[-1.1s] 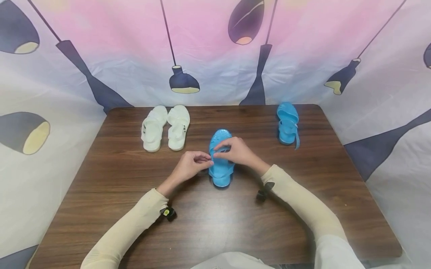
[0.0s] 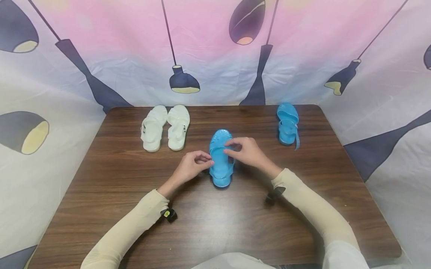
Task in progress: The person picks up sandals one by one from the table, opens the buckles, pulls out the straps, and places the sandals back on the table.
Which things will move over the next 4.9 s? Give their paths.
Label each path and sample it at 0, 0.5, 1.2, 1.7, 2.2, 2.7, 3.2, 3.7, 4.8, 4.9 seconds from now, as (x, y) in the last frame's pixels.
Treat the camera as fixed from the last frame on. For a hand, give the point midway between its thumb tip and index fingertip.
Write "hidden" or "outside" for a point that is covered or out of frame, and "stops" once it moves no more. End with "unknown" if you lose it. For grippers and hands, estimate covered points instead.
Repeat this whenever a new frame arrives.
blue sandal: (221, 158) (222, 158) (222, 158) (221, 159) (223, 156) (229, 143) (240, 133) (255, 125) (265, 123) (266, 123)
left hand: (207, 161) (207, 162) (209, 164) (211, 165) (212, 162) (217, 151) (228, 138) (243, 129) (255, 125) (256, 125)
right hand: (219, 149) (226, 157) (223, 164) (223, 164) (226, 160) (231, 151) (243, 137) (259, 128) (291, 122) (291, 123)

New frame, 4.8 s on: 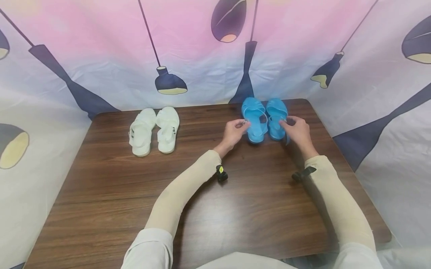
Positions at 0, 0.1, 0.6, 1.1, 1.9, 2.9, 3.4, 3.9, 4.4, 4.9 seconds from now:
blue sandal: (277, 119) (277, 119) (277, 119) (277, 119) (277, 119) (281, 112) (274, 108) (258, 111) (235, 121) (220, 135)
left hand: (245, 122) (245, 123) (246, 124) (249, 124) (249, 125) (252, 110) (262, 107) (249, 111) (227, 126) (212, 141)
right hand: (280, 118) (280, 119) (281, 122) (282, 122) (280, 122) (287, 112) (281, 110) (265, 115) (241, 127) (226, 141)

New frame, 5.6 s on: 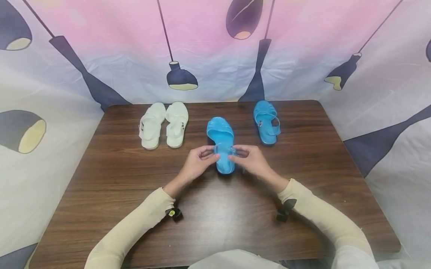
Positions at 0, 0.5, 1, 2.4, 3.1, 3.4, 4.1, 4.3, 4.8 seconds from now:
left hand: (213, 152) (211, 157) (211, 159) (227, 154) (225, 161) stops
right hand: (225, 152) (222, 157) (222, 159) (228, 162) stops

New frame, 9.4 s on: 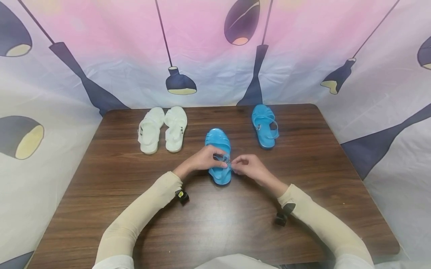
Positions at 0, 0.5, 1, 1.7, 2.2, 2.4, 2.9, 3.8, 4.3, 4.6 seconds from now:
right hand: (226, 166) (224, 164) (225, 167) (224, 166) (225, 163) (223, 161) (219, 159) (223, 158) (224, 158) (226, 156)

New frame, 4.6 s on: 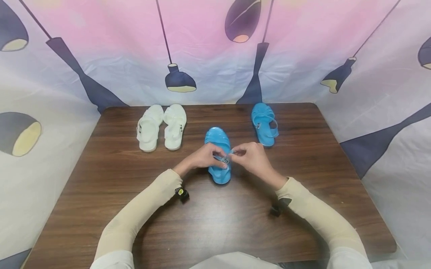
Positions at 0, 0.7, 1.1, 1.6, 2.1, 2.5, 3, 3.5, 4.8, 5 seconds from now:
left hand: (222, 164) (223, 164) (223, 162) (219, 154) (216, 154) (216, 157) stops
right hand: (226, 154) (234, 164) (235, 171) (223, 160) (217, 160) stops

